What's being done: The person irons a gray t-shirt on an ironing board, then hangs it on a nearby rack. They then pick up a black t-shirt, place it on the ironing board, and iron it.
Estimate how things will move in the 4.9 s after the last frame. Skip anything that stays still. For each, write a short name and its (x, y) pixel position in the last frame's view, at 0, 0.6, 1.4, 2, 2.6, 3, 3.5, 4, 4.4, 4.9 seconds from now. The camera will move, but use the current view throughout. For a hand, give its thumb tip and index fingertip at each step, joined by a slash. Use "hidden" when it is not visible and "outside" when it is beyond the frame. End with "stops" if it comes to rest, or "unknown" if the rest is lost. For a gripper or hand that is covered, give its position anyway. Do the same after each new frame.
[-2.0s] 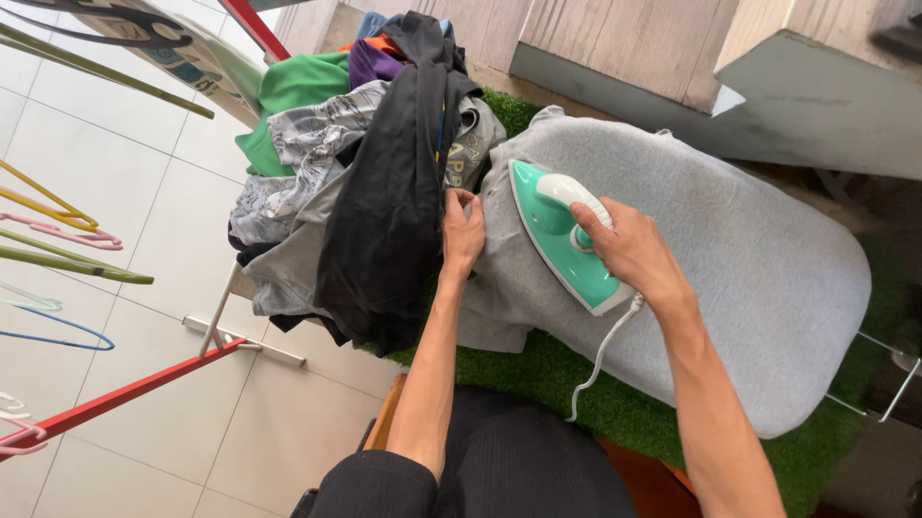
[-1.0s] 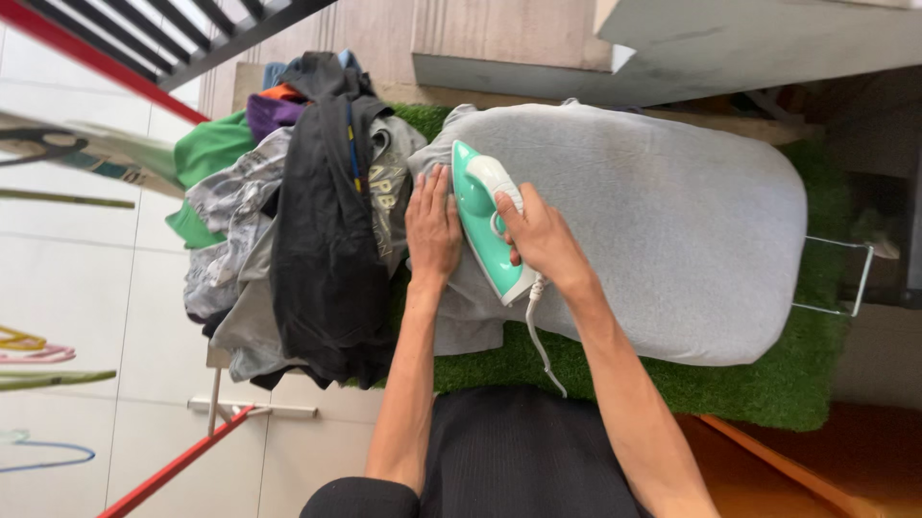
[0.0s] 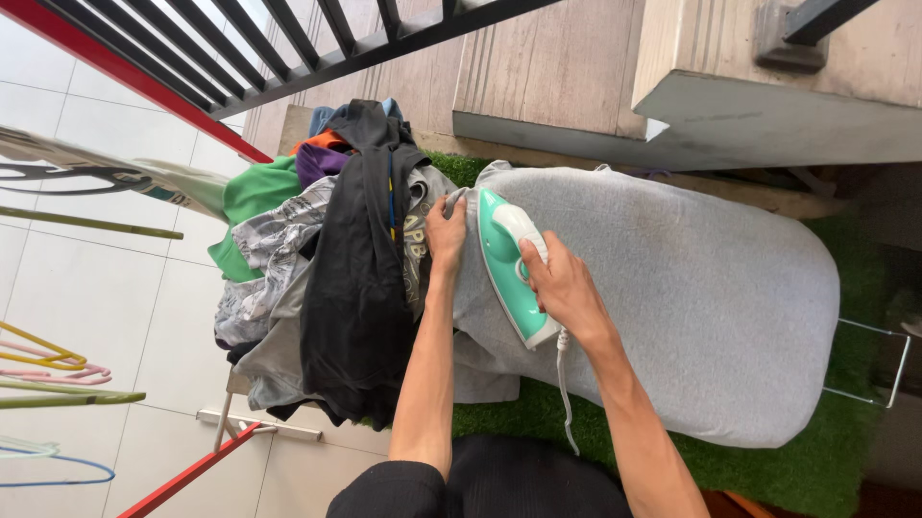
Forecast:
teal and white iron: (516, 266) (578, 213) (572, 238) (609, 257) (660, 224) (652, 243) (679, 234) (718, 215) (709, 270) (735, 245)
gray t-shirt: (655, 295) (664, 282) (656, 285) (654, 281) (610, 303) (591, 290) (598, 281) (605, 282) (606, 287) (623, 286)
left hand: (460, 197)/(453, 195) (450, 188)/(441, 194) (526, 185)/(518, 166) (589, 171)/(569, 174) (583, 158)/(570, 158) (623, 172)/(608, 175) (627, 166)/(611, 166) (622, 166)/(610, 166) (682, 189)/(664, 183) (691, 172)/(682, 168)
right hand: (520, 241)/(532, 268) (592, 180)/(594, 196) (585, 215)/(584, 234) (628, 242)/(620, 264) (688, 198)/(673, 226) (673, 230)/(663, 257) (701, 218)/(693, 248) (749, 194)/(730, 224) (732, 263)/(716, 288) (759, 232)/(741, 261)

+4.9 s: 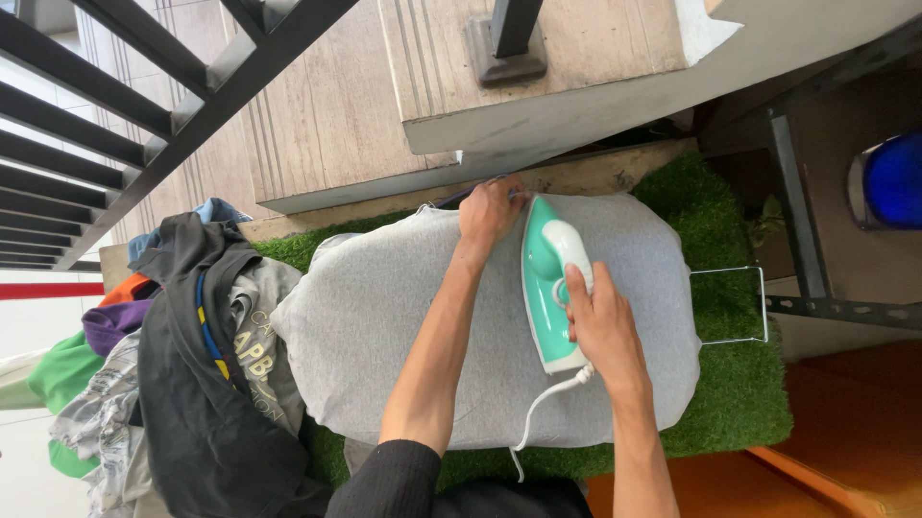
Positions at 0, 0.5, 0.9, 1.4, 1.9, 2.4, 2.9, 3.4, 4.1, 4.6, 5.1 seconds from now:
teal and white iron: (556, 283) (614, 262) (611, 327) (651, 292) (679, 283) (707, 321) (728, 303) (737, 317) (752, 408) (756, 431) (735, 461)
gray t-shirt: (497, 324) (494, 317) (492, 324) (475, 328) (478, 330) (489, 319) (482, 327) (473, 322) (508, 348) stops
left hand: (525, 194)/(518, 189) (526, 189)/(514, 189) (524, 188)/(505, 190) (587, 198)/(570, 205) (584, 200)/(575, 197) (644, 199)/(626, 186) (654, 201)/(635, 196) (648, 196)/(651, 186) (677, 307)/(681, 265) (658, 418)/(651, 373) (649, 462)/(640, 396)
right hand: (568, 269)/(570, 293) (632, 244)/(627, 264) (623, 324)/(627, 344) (666, 282)/(666, 303) (697, 274)/(691, 293) (733, 317)/(719, 336) (761, 292)/(739, 311) (782, 305)/(751, 322) (805, 399)/(777, 413) (809, 431)/(781, 440) (771, 465)/(762, 475)

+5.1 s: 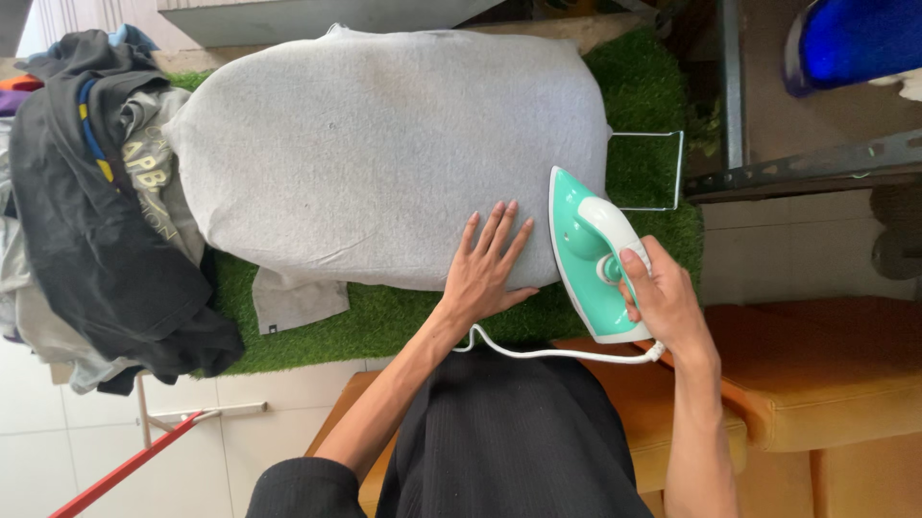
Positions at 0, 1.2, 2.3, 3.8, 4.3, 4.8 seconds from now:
teal and white iron: (598, 256) (536, 289) (452, 272) (279, 246) (238, 230) (236, 215)
gray t-shirt: (389, 161) (389, 161) (389, 161) (404, 150) (451, 152) (437, 154)
left hand: (537, 296)/(530, 222) (445, 263)/(423, 221) (337, 262)/(296, 233) (225, 208)/(220, 199) (241, 177)/(259, 177) (223, 168)/(242, 172)
right hand: (625, 249)/(624, 274) (542, 290)/(547, 283) (453, 243)/(464, 261) (270, 214)/(296, 236) (215, 200)/(261, 228) (223, 184)/(255, 212)

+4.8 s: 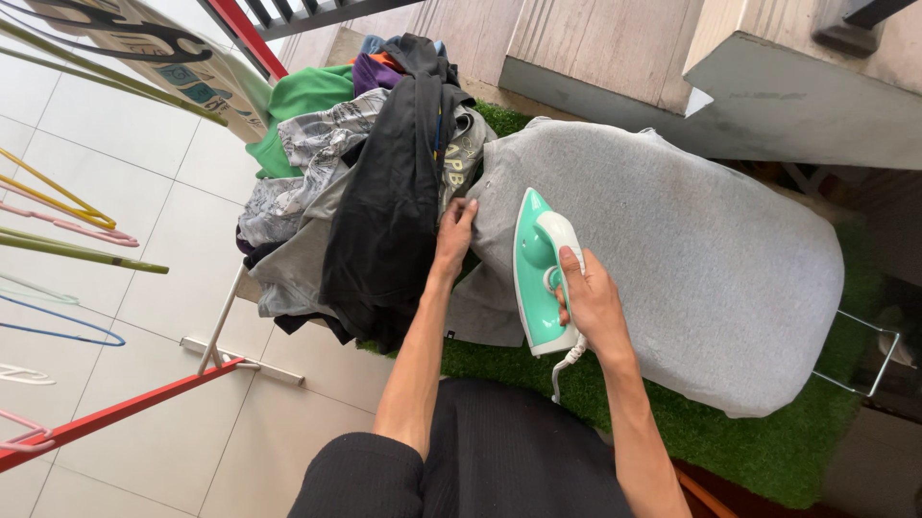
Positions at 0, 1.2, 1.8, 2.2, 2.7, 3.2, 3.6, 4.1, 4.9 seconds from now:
teal and white iron: (547, 272) (558, 319) (578, 332) (666, 397) (761, 447) (874, 465) outside outside outside
gray t-shirt: (651, 262) (648, 256) (641, 245) (641, 245) (641, 245) (641, 245) (641, 245) (633, 232) (667, 244)
left hand: (474, 201)/(476, 206) (445, 268)/(446, 269) (533, 281)/(536, 248) (543, 286)/(543, 252) (537, 288)/(538, 254) (562, 291)/(552, 256) (800, 390)/(827, 361) (820, 376)/(832, 357) (822, 350)/(831, 343)
right hand: (563, 249)/(555, 273) (567, 310)/(567, 331) (577, 340)/(581, 346) (678, 413)/(660, 419) (798, 467)/(759, 471) outside/(879, 479) outside outside outside

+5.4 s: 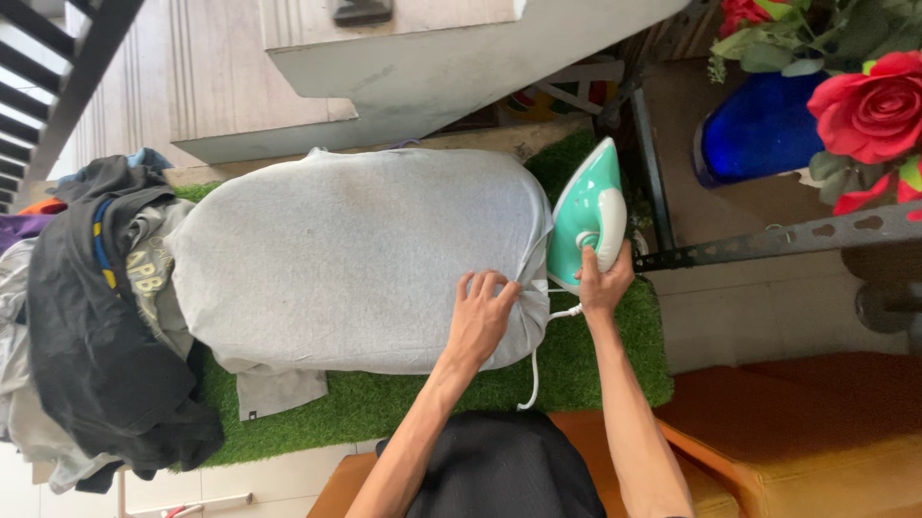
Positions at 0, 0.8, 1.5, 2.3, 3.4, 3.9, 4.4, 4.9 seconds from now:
teal and white iron: (588, 219) (425, 278) hidden hidden hidden hidden hidden hidden
gray t-shirt: (360, 263) outside stops
left hand: (510, 296)/(516, 285) (407, 329)/(397, 296) (142, 392)/(121, 370) outside outside outside outside outside
right hand: (588, 244)/(595, 242) (530, 253)/(568, 241) (83, 406)/(80, 387) outside outside outside outside outside

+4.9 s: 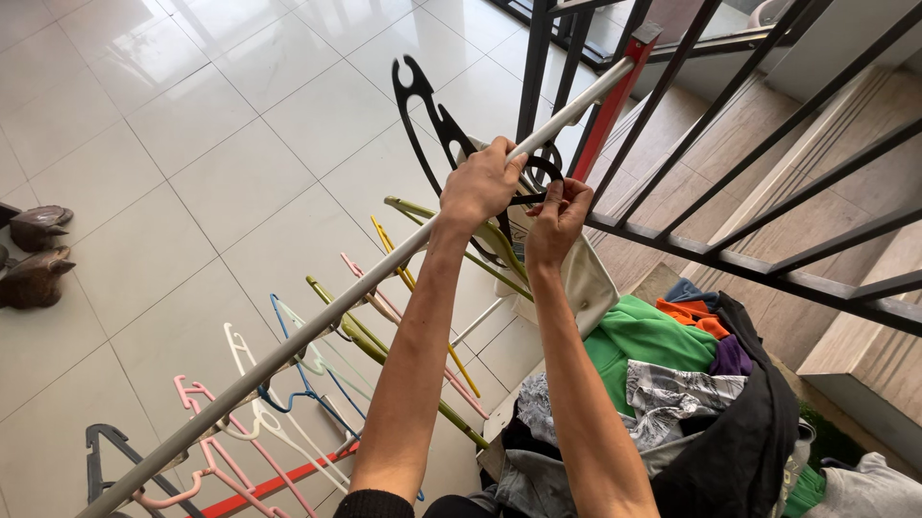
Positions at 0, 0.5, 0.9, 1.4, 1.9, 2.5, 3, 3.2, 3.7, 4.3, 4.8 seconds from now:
gray t-shirt: (869, 492) (869, 492) (869, 492) (869, 492) outside outside outside outside outside outside outside
black plastic hanger: (468, 165) (530, 196) (613, 263) (728, 464) outside outside outside outside outside outside outside
left hand: (521, 155)/(511, 160) (500, 142)/(491, 125) (619, 235)/(626, 213) (796, 451)/(774, 441) (736, 401)/(715, 383) (716, 417)/(695, 415) (802, 514)/(803, 490) outside/(826, 513) (755, 398)/(770, 376) (799, 381)/(801, 372) (867, 423)/(878, 424)
right hand: (560, 179)/(556, 183) (586, 200)/(590, 206) (689, 250)/(688, 253) (797, 471)/(762, 455) outside outside outside outside outside outside outside

